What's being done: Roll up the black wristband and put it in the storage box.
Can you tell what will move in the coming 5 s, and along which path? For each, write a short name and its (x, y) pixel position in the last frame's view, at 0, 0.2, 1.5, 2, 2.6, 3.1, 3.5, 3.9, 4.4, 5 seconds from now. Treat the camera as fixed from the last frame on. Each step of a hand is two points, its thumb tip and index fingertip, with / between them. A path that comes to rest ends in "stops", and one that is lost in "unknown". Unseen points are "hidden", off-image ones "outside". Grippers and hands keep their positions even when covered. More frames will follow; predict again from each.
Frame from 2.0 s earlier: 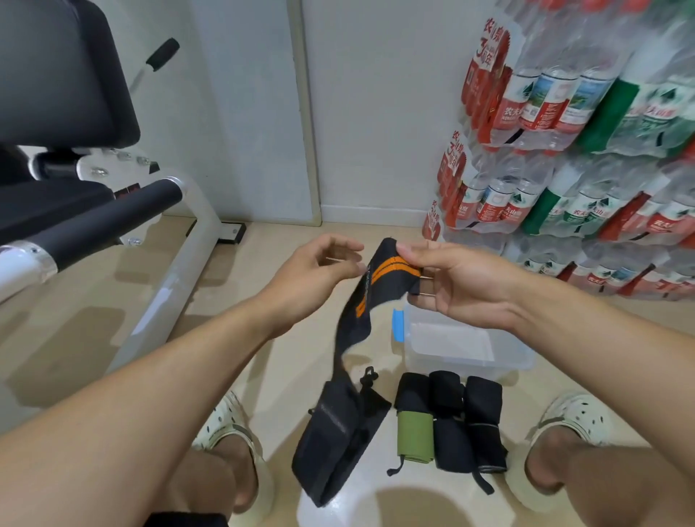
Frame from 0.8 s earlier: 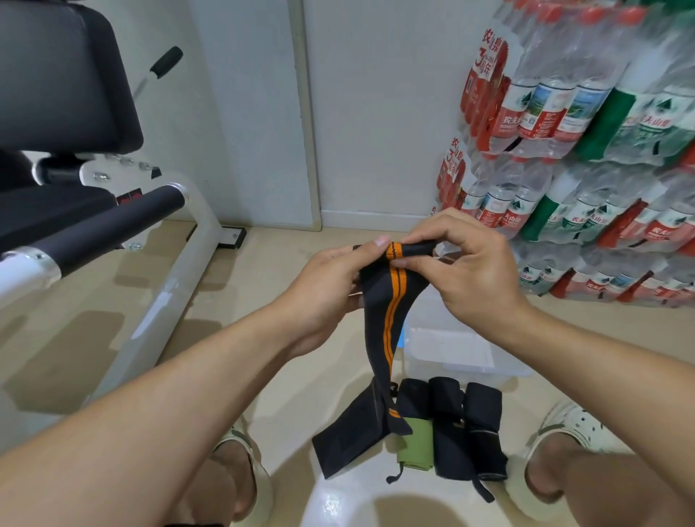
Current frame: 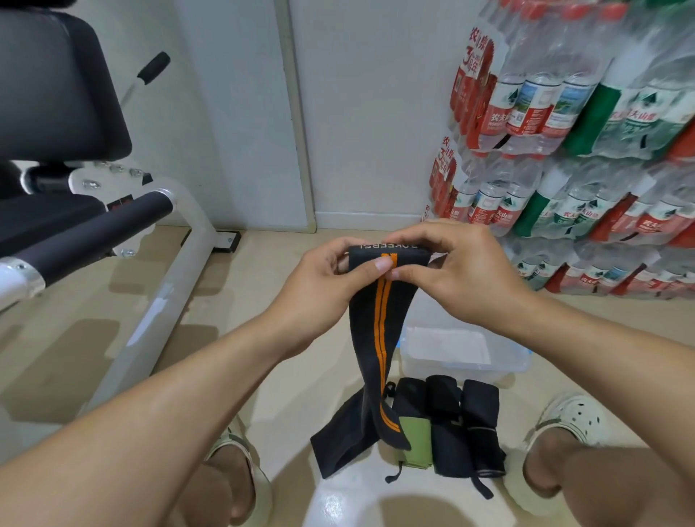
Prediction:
black wristband with orange stripes: (382, 296) (390, 296) (381, 298) (375, 294) (374, 292) (365, 295) (367, 298) (368, 296) (370, 296) (366, 290)
left hand: (384, 259)/(385, 255) (382, 243)/(397, 258) (376, 253)/(379, 252) (373, 273)/(371, 239) (373, 237)/(388, 251) (371, 272)/(368, 242) (375, 253)/(364, 242) (375, 253)/(372, 259) (369, 248)/(374, 252) (374, 260)/(365, 245)
right hand: (389, 270)/(383, 241) (393, 263)/(386, 240) (380, 278)/(378, 241) (386, 257)/(367, 256) (387, 270)/(392, 245) (385, 269)/(374, 250) (380, 283)/(381, 249) (383, 284)/(384, 244) (383, 276)/(378, 239) (384, 273)/(373, 247)

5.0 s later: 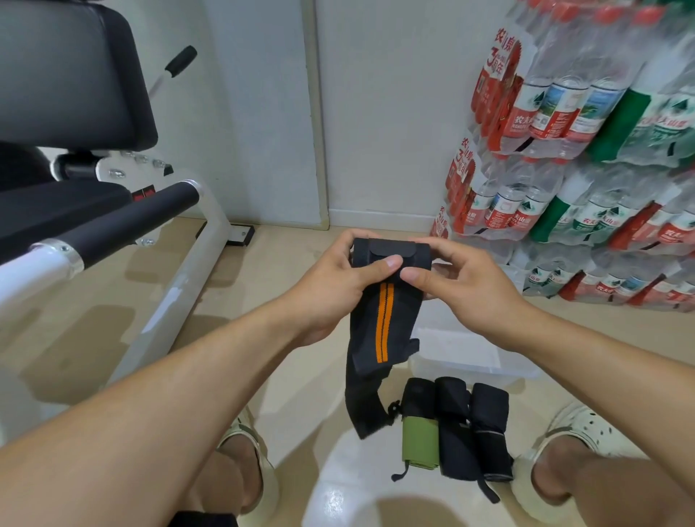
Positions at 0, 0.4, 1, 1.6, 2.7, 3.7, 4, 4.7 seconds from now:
left hand: (397, 257)/(388, 243) (394, 240)/(405, 254) (394, 274)/(385, 243) (400, 293)/(393, 246) (398, 267)/(391, 254) (392, 252)/(404, 267) (391, 264)/(384, 251) (394, 267)/(384, 249)
right hand: (407, 271)/(396, 245) (405, 276)/(405, 237) (417, 253)/(394, 246) (414, 267)/(400, 252) (401, 294)/(405, 254) (398, 291)/(406, 242) (401, 277)/(407, 231) (404, 283)/(407, 240)

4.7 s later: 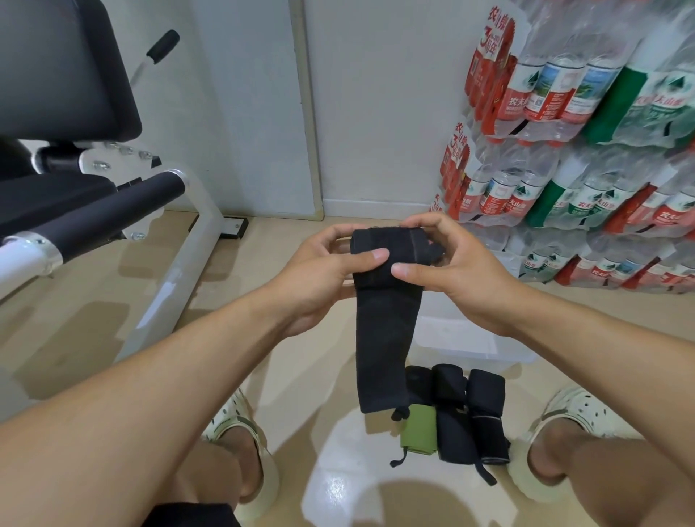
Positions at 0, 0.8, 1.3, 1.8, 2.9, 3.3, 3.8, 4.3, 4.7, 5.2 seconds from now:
black wristband with orange stripes: (390, 274) (389, 275) (394, 274) (390, 272) (398, 260) (396, 259) (395, 283) (404, 247) (406, 258) (425, 272)
left hand: (386, 255)/(377, 236) (385, 255)/(375, 233) (388, 252)/(380, 228) (382, 260)/(371, 225) (387, 262)/(374, 235) (385, 262)/(373, 237) (394, 268)/(367, 233) (392, 243)/(378, 224) (398, 235)/(407, 249) (428, 307)/(401, 256)
right hand: (396, 270)/(399, 226) (402, 255)/(397, 223) (399, 264)/(402, 226) (401, 248)/(394, 235) (411, 255)/(403, 229) (412, 243)/(399, 221) (393, 271)/(387, 265) (401, 260)/(411, 219) (408, 278)/(416, 223) (414, 261)/(405, 268)

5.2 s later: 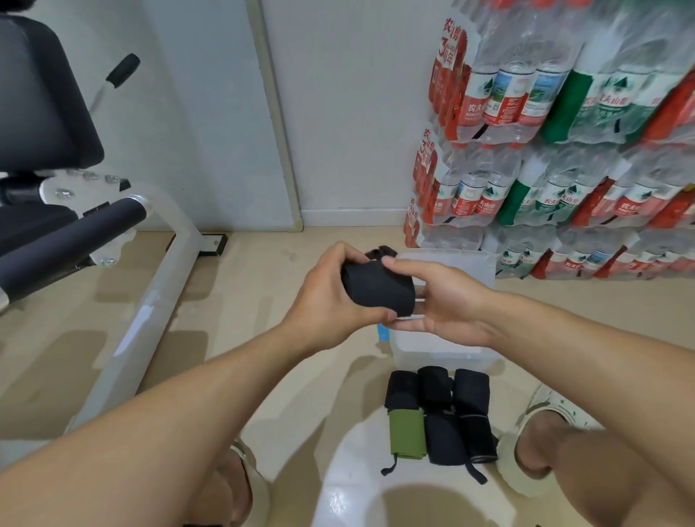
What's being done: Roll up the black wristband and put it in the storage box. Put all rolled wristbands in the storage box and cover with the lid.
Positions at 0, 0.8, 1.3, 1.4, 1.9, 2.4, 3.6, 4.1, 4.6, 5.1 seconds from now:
black wristband with orange stripes: (379, 286) (438, 301) (417, 334) (415, 335) (412, 326) (422, 328) stops
rolled black wristband: (471, 391) (471, 391) (471, 391) (471, 391) (471, 391) (471, 391) (472, 393) (475, 380) (452, 315) (441, 339)
left hand: (397, 315)/(368, 267) (407, 304)/(394, 282) (412, 318)/(402, 299) (414, 319)/(404, 305) (413, 328)/(405, 316) (426, 344)/(419, 322) (451, 346)/(442, 324) (446, 343)/(437, 319) (418, 328)/(412, 301) (424, 330)/(427, 316)
right hand: (381, 270)/(375, 277) (429, 301)/(447, 286) (408, 337)/(414, 326) (405, 336)/(413, 323) (418, 330)/(423, 336) (440, 315)/(438, 309) (455, 389)/(479, 402) (476, 402)/(484, 380) (446, 321)/(462, 310) (446, 339)/(452, 341)

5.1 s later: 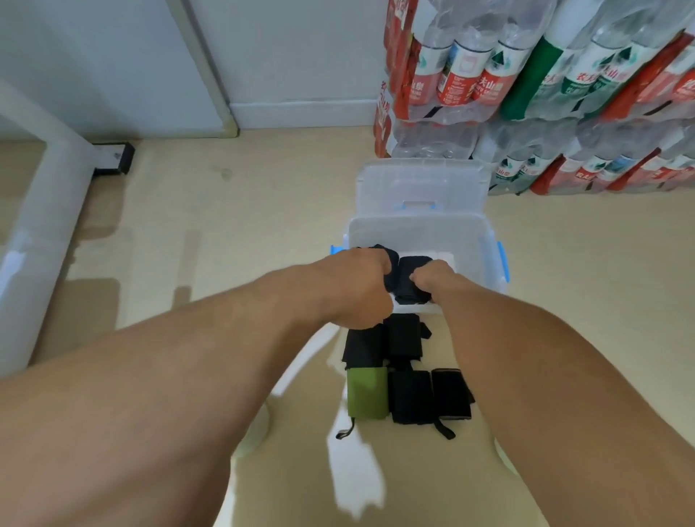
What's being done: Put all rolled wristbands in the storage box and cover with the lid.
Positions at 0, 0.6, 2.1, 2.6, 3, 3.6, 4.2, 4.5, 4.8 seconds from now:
rolled black wristband with gray edge: (451, 393) (451, 393) (469, 251) (443, 258) (441, 268) (447, 280) stops
left hand: (381, 293)/(388, 268) (402, 300)/(398, 260) (411, 319)/(403, 274) (408, 300)/(402, 272) (404, 302)/(399, 279) (384, 326)/(381, 277) (355, 323)/(355, 281) (361, 310)/(359, 269) (357, 308)/(353, 262)
right hand: (419, 278)/(426, 278) (466, 243)/(459, 235) (458, 264)/(486, 246) (441, 268)/(462, 259) (455, 276)/(455, 264) (466, 319)/(463, 318) (392, 342)/(413, 344) (390, 348)/(409, 332) (413, 350)/(418, 320)

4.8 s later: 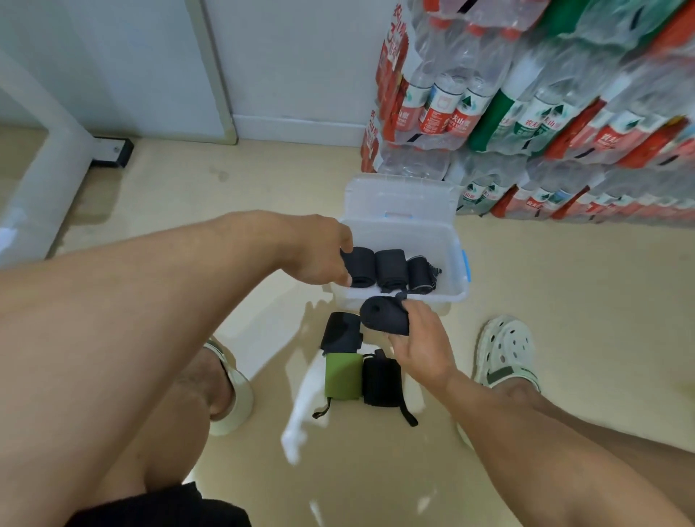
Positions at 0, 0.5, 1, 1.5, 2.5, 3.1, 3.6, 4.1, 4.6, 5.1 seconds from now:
rolled dark gray wristband: (384, 315) (365, 267) (363, 281) (369, 286) stops
rolled black wristband: (342, 332) (342, 332) (342, 332) (342, 332) (301, 314) (404, 277) (399, 285) (390, 286) (400, 291) (400, 291)
left hand: (355, 275)/(350, 243) (344, 280)/(339, 248) (357, 277)/(348, 259) (354, 283)/(349, 252) (345, 273)/(340, 245) (354, 284)/(350, 254) (360, 290)/(356, 265) (357, 292)/(354, 265) (369, 284)/(365, 255) (385, 305)/(382, 271)
right hand: (392, 333)/(397, 308) (377, 290)/(381, 258) (367, 287)/(364, 282) (355, 305)/(368, 325) (304, 333)/(309, 304) (416, 289)/(415, 281) (409, 286)/(396, 284) (386, 295)/(384, 282) (410, 268)/(402, 267) (374, 388)/(391, 390)

